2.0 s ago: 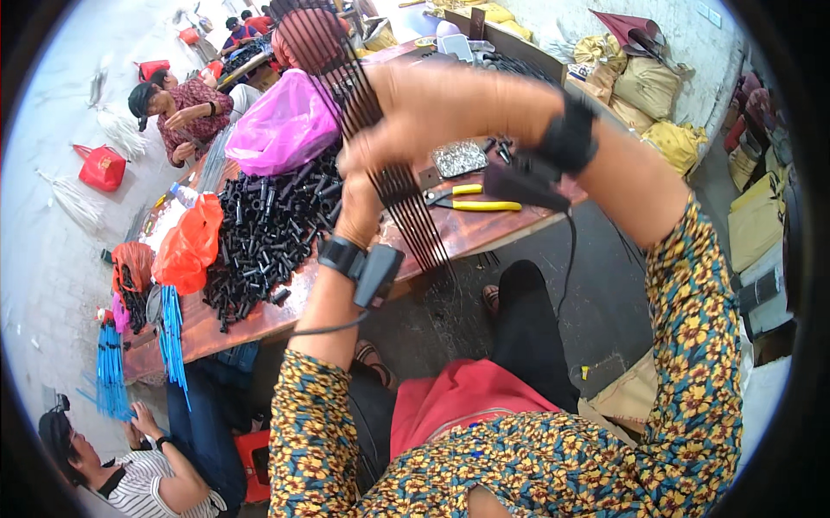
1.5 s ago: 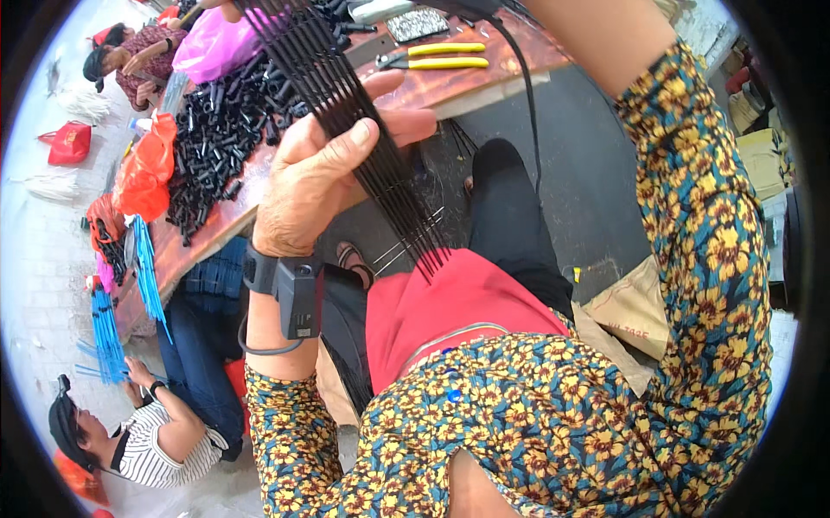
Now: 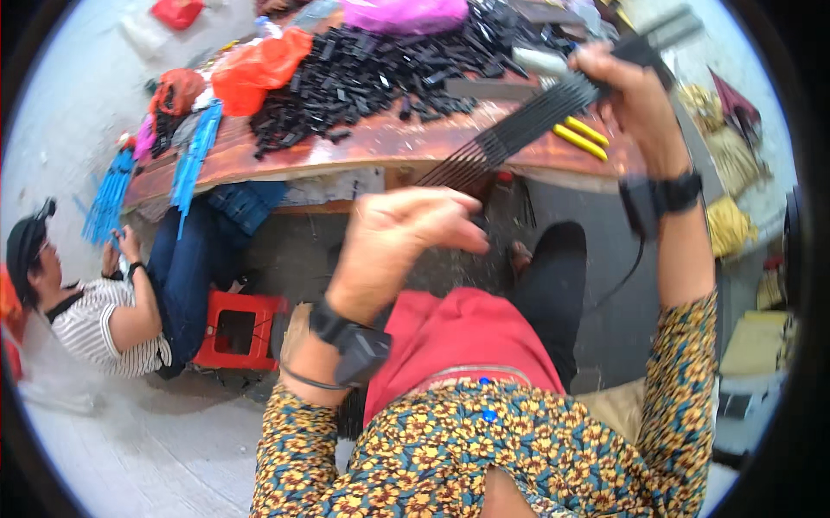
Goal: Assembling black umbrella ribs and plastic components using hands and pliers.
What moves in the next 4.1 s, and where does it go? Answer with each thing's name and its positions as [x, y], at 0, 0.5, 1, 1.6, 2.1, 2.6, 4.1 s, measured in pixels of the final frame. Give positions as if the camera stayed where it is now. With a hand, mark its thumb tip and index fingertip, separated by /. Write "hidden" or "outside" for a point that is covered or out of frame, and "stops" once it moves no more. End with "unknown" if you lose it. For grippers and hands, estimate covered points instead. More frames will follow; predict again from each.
bundle of black umbrella ribs: [545, 114] [489, 176] [497, 160] [469, 188] [446, 180] [460, 268] [469, 279]
left hand: [453, 215]/[466, 198] [446, 299]/[483, 275] [462, 307]/[471, 305] [434, 318]/[445, 310] [439, 53]/[451, 38] [572, 405]/[588, 52] [427, 196]/[428, 190]
right hand: [589, 54]/[577, 61] [498, 88]/[489, 85] [491, 185]/[489, 179] [454, 229]/[454, 225] [437, 241]/[419, 240] [438, 247]/[434, 267] [436, 234]/[429, 255]

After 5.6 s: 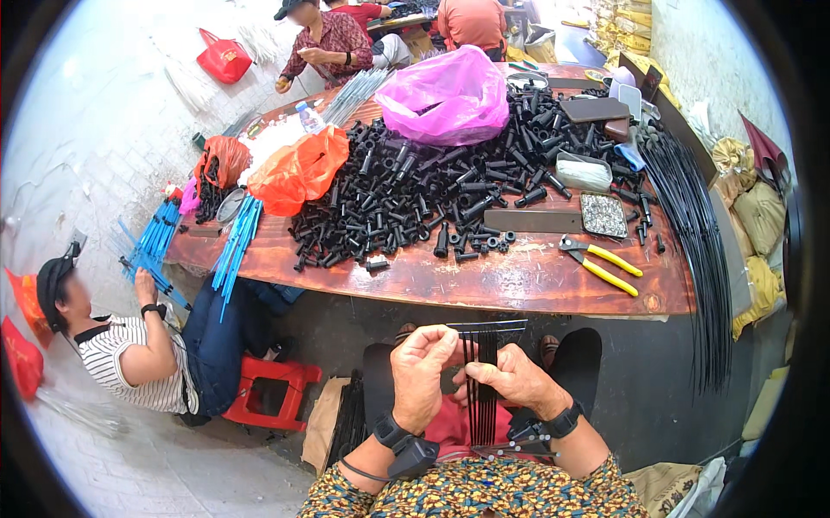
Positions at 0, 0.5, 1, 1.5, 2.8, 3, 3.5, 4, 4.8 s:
bundle of black umbrella ribs: [482, 408] [489, 409] [492, 414] [491, 424] stops
black plastic umbrella runner: hidden hidden [372, 169] hidden [427, 316] [427, 315] [425, 314] [428, 317] [431, 320]
left hand: [450, 334]/[453, 332] [390, 183]/[411, 169] [368, 158]/[377, 157] [419, 235]/[408, 229] [454, 318]/[457, 298] [452, 318]/[456, 296] [451, 319]/[453, 295] [457, 326]/[461, 297] [460, 325]/[461, 309]
right hand: [470, 368]/[459, 383] [480, 368]/[468, 386] [483, 369]/[470, 386] [480, 380]/[469, 397] [473, 376]/[465, 396] [473, 377]/[465, 397] [473, 376]/[464, 393] stops

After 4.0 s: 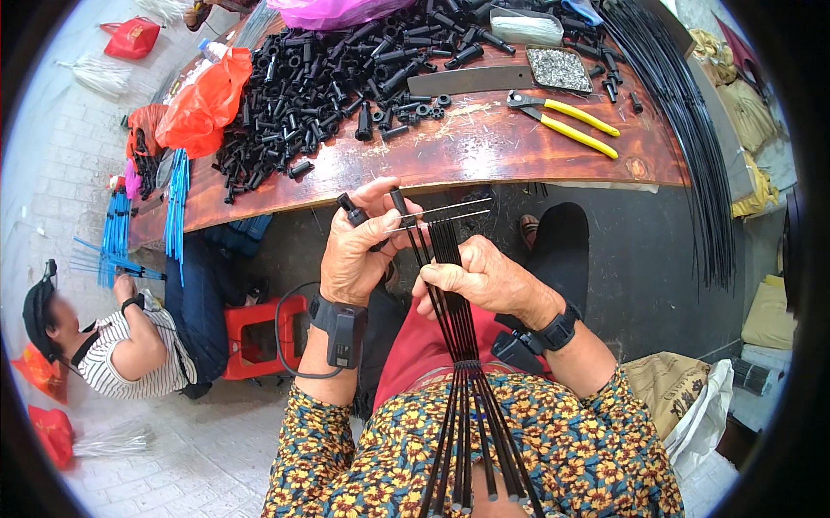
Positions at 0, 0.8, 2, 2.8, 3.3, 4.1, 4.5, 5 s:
slim black plastic umbrella hub: [399, 203] [409, 199] [382, 199] [384, 213] [377, 219] [380, 227] [384, 224] [404, 210]
black plastic umbrella runner: [354, 212] [361, 215] [347, 228] [351, 244] [348, 247] [345, 252] [350, 252] [365, 241]
left hand: [389, 216]/[392, 180] [396, 213]/[394, 195] [378, 204]/[381, 195] [372, 227]/[381, 211] [362, 231]/[372, 208] [363, 239]/[370, 200] [371, 237]/[368, 202] [390, 220]/[384, 188]
right hand: [424, 271]/[421, 296] [429, 268]/[428, 293] [412, 248]/[431, 257] [415, 254]/[421, 270] [408, 259]/[427, 275] [410, 262]/[430, 274] [411, 253]/[422, 261] [415, 253]/[393, 207]

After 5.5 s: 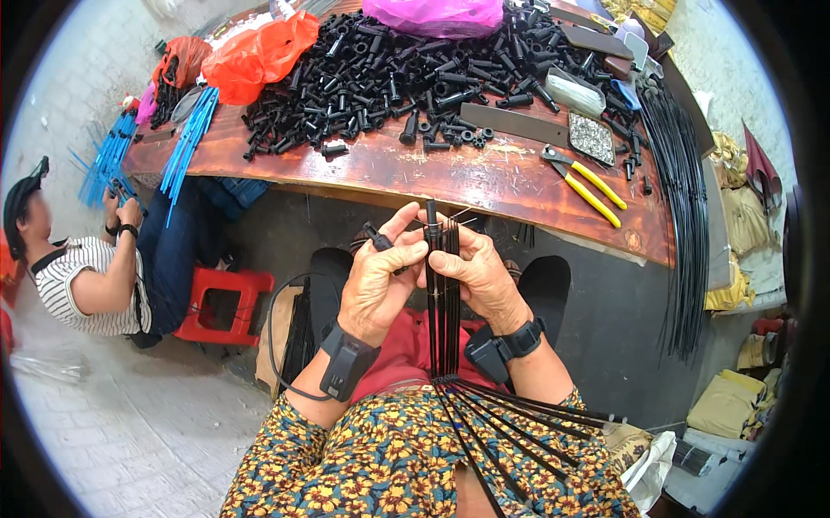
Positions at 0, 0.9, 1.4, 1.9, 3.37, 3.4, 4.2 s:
black plastic umbrella runner: [380, 241] [415, 171] [419, 166] [427, 182] [434, 196] stops
left hand: [417, 244]/[414, 206] [412, 163]/[420, 152] [434, 172]/[430, 153] [430, 182]/[439, 170] [431, 234]/[452, 174] stops
right hand: [435, 257]/[420, 222] [433, 251]/[416, 231] [425, 247]/[419, 243] [433, 251]/[422, 229] [439, 245]/[431, 243] stops

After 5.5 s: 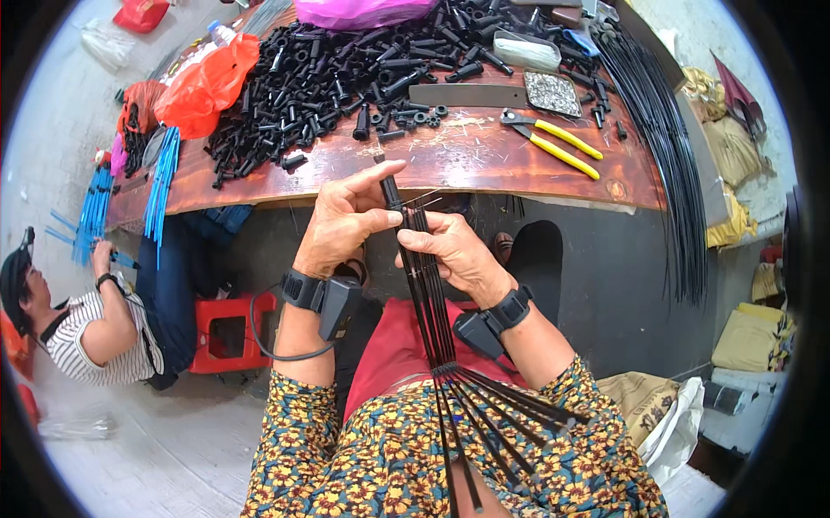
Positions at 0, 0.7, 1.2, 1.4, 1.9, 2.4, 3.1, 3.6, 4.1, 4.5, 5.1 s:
bundle of black umbrella ribs: [434, 324] [434, 324] [432, 324] [432, 322] [438, 306] [399, 264] [378, 282] [373, 281] [365, 289] [356, 284] [355, 282]
black plastic umbrella runner: [389, 188] [381, 190] [385, 189] [385, 188] [399, 175] [371, 156] [330, 175] [331, 180] [323, 187] [308, 178] [307, 181]
left hand: [393, 223]/[397, 168] [383, 239]/[377, 169] [387, 228]/[374, 161] [390, 228]/[381, 167] [325, 340]/[371, 188] [383, 187]/[364, 172] [342, 198]/[333, 187] [328, 207]/[334, 196] [326, 215]/[337, 200] [312, 197]/[321, 194] [301, 208]/[321, 200]
right hand: [406, 233]/[399, 233] [398, 246]/[389, 243] [403, 242]/[389, 234] [401, 244]/[389, 234] [409, 229]/[402, 225] [380, 215]/[370, 205] [352, 235]/[364, 213] [357, 235]/[364, 245] [345, 240]/[356, 252] [333, 233]/[354, 251] [341, 233]/[342, 235]

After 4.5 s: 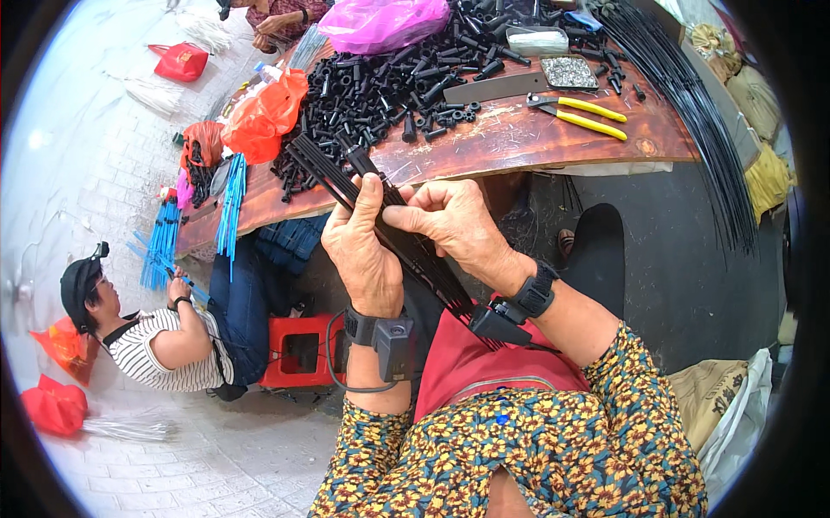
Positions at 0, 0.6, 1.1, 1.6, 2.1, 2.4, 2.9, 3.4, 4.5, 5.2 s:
black plastic umbrella runner: [364, 167] [364, 168] [358, 166] [363, 178] [363, 173] [370, 170] [373, 179] [363, 189] [376, 180] [358, 193]
left hand: [369, 182]/[377, 180] [361, 188]/[377, 183] [348, 182]/[375, 177] [345, 194]/[380, 180] [341, 191]/[378, 177] [352, 186]/[391, 177] [353, 191]/[401, 181] [342, 204]/[388, 171] [359, 197]/[413, 207] [331, 200]/[405, 178]
right hand: [391, 210]/[411, 228] [397, 208]/[399, 215] [385, 208]/[398, 204] [391, 224]/[408, 211] [388, 212]/[415, 223] [396, 206]/[418, 212] [402, 221]/[397, 178] [399, 219]/[401, 204] [409, 205]/[420, 215] [571, 133]/[597, 123]

